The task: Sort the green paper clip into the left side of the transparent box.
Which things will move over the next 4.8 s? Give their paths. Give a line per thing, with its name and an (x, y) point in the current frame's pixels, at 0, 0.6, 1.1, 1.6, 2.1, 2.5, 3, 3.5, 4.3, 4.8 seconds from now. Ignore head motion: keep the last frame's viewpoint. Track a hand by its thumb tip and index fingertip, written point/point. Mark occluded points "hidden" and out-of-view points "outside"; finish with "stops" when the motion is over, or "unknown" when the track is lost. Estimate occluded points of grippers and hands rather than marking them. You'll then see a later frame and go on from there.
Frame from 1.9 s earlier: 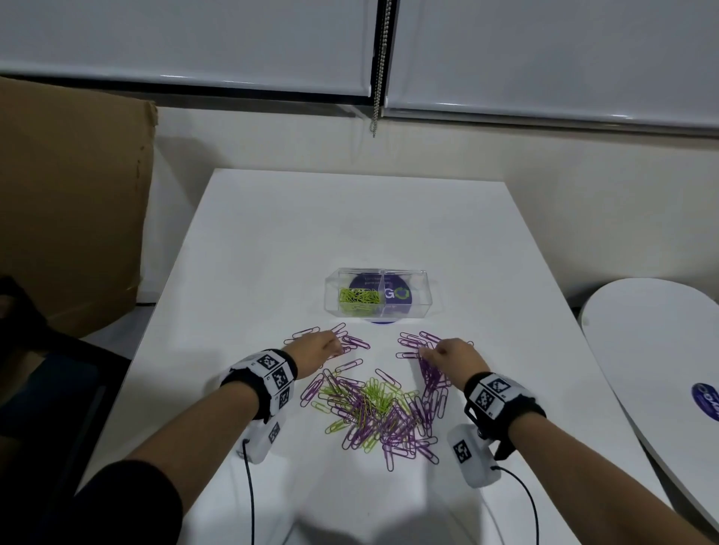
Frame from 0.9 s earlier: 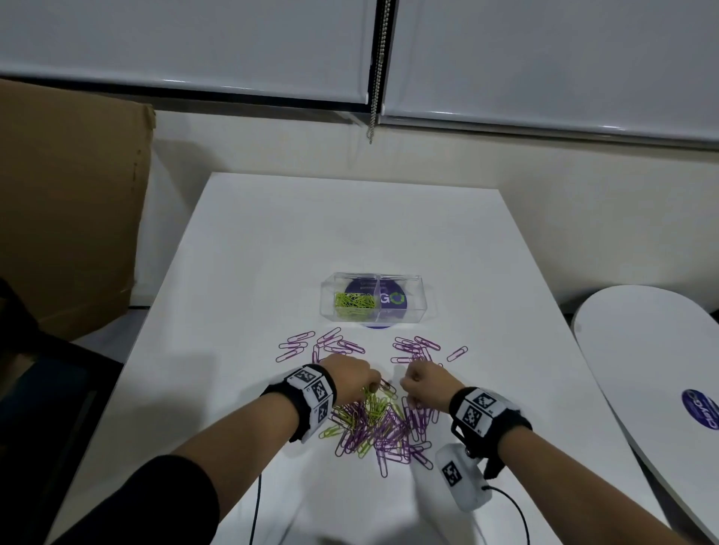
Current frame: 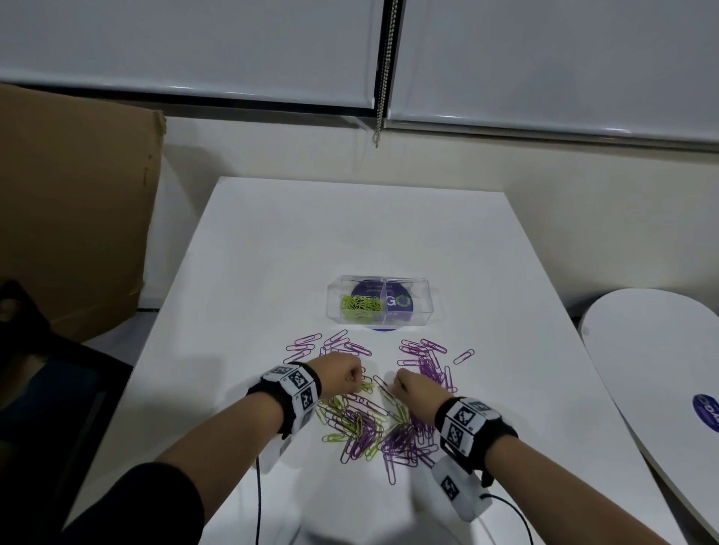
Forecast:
left hand: (360, 383)/(357, 378) (337, 358)/(357, 356) (375, 387)/(384, 362) (376, 375)/(375, 369) (355, 349)/(359, 365) (358, 357)/(361, 367) (361, 378)/(356, 376) (341, 357)/(351, 350) (347, 374)/(337, 364) (341, 367)/(331, 369)
right hand: (388, 384)/(400, 395) (415, 376)/(404, 385) (393, 414)/(405, 399) (402, 394)/(411, 397) (406, 374)/(402, 381) (394, 382)/(407, 392) (389, 392)/(392, 387) (400, 379)/(405, 383) (382, 368)/(400, 377) (388, 370)/(395, 373)

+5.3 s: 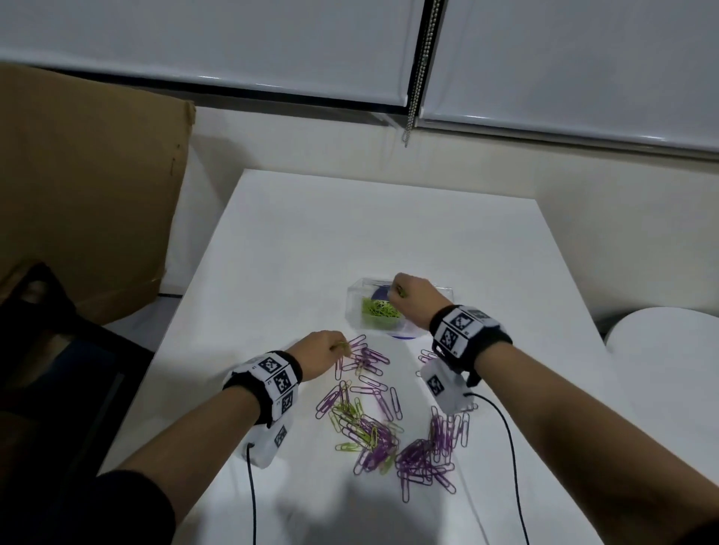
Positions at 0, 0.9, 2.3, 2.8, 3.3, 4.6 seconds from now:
left hand: (343, 345)/(348, 353) (397, 299)/(392, 305) (356, 387)/(351, 380) (338, 422)/(359, 392) (351, 410)/(357, 397) (358, 384)/(363, 384)
right hand: (390, 290)/(396, 298) (386, 373)/(363, 360) (386, 396)/(401, 399) (369, 427)/(357, 412) (391, 421)/(397, 416) (406, 392)/(414, 391)

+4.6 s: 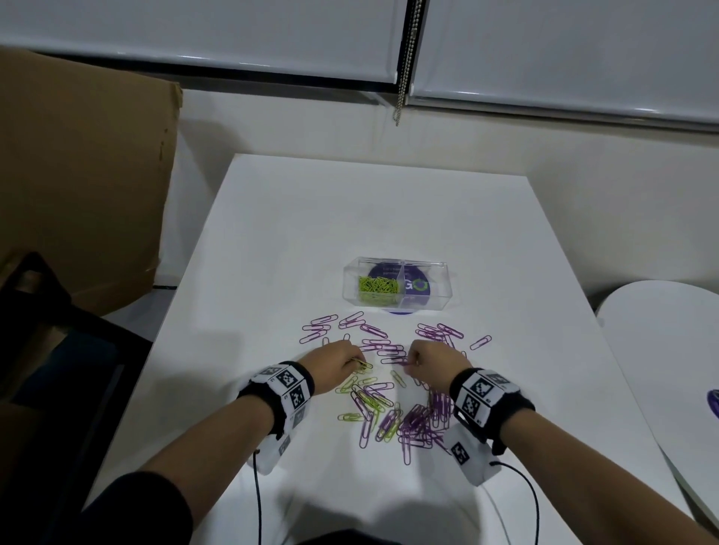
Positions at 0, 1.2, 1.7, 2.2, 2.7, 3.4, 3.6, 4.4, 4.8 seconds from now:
left hand: (358, 358)/(363, 358) (346, 351)/(357, 359) (361, 345)/(353, 367) (356, 347)/(358, 346) (362, 360)/(369, 351) (345, 347)/(348, 356) (345, 344)/(350, 353) (333, 368)/(352, 380) (362, 397)/(362, 390)
right hand: (405, 364)/(413, 363) (403, 358)/(401, 362) (397, 371)/(404, 373) (447, 336)/(433, 340) (426, 338)/(429, 337) (441, 328)/(431, 322) (425, 336)/(415, 347) (396, 364)/(389, 374) (383, 385)/(390, 383)

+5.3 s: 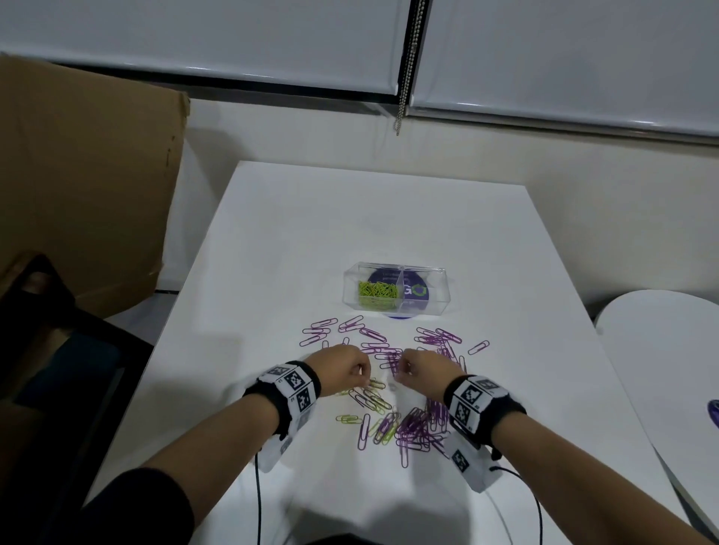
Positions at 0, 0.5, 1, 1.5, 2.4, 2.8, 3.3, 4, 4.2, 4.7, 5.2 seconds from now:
left hand: (369, 377)/(366, 377) (355, 366)/(351, 371) (363, 369)/(360, 368) (345, 358)/(358, 359) (338, 379)/(348, 372) (342, 378)/(342, 376) (342, 356)/(349, 363) (343, 352)/(339, 347) (353, 379)/(334, 367) (344, 370)/(343, 373) (335, 363)/(334, 373)
right hand: (394, 373)/(402, 370) (387, 388)/(393, 393) (374, 374)/(378, 370) (410, 364)/(408, 369) (373, 397)/(382, 385) (372, 392)/(382, 394) (400, 350)/(401, 365) (394, 350)/(399, 369) (384, 361)/(391, 374) (388, 380)/(397, 390) (386, 360)/(390, 369)

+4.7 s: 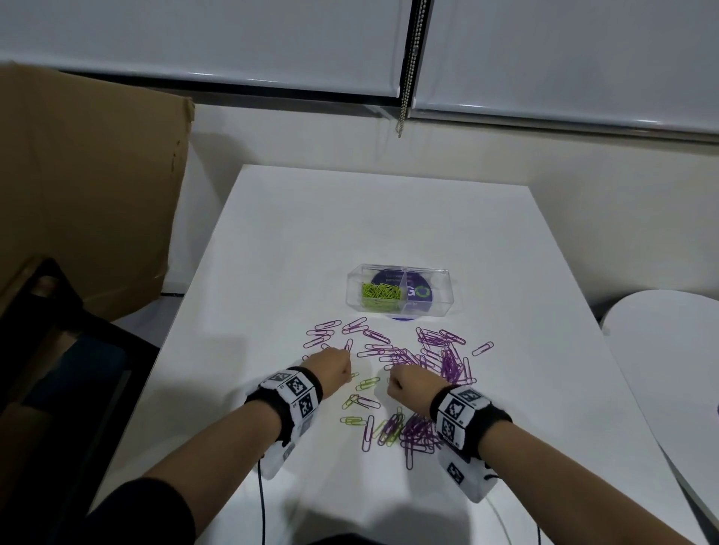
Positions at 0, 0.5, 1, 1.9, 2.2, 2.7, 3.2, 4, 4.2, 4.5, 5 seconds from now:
bunch of green paper clips: (409, 382) (404, 382) hidden hidden hidden hidden hidden hidden hidden hidden (432, 404)
left hand: (348, 372)/(347, 375) (339, 365)/(337, 374) (350, 386)/(348, 389) (361, 405)/(346, 407) (359, 418)/(351, 409) (351, 396)/(351, 396) (370, 392)/(362, 407) (396, 422)/(376, 398) (387, 409)/(378, 402) (383, 397)/(377, 394) (376, 374)/(375, 385)
right hand: (392, 382)/(401, 391) (390, 361)/(394, 370) (363, 384)/(371, 375) (423, 386)/(409, 389) (393, 419)/(391, 410) (393, 386)/(394, 386) (409, 388)/(405, 393) (416, 388)/(433, 394) (408, 387)/(425, 392) (415, 380)/(420, 388) (415, 384)/(417, 388)

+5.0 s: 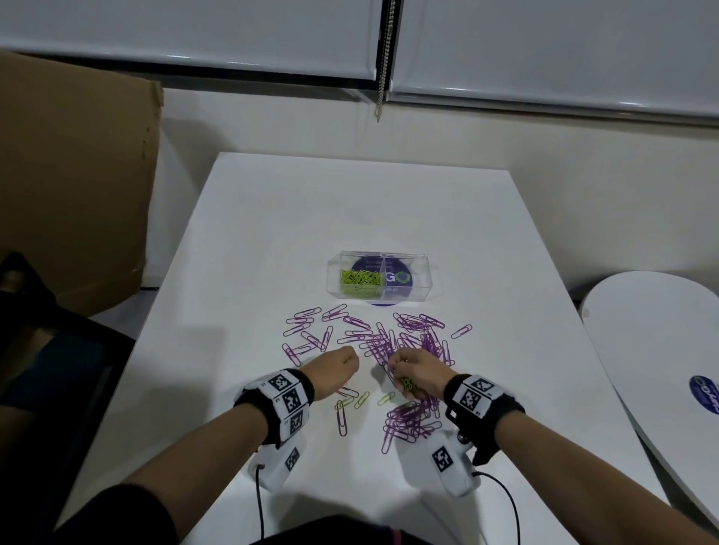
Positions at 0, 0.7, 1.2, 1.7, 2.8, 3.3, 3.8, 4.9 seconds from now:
bunch of green paper clips: (410, 387) hidden hidden (401, 369) hidden hidden hidden hidden
left hand: (355, 359)/(354, 370) (348, 380)/(332, 394) (345, 386)/(329, 397) (343, 380)/(330, 395) (343, 357)/(337, 364) (366, 364)/(354, 370) (357, 361)/(349, 363) (360, 366)/(361, 356)
right hand: (394, 367)/(395, 372) (388, 388)/(393, 392) (383, 379)/(392, 374) (390, 374)/(395, 378) (387, 363)/(390, 373) (418, 365)/(428, 370) (414, 365)/(418, 361) (416, 376)/(426, 374)

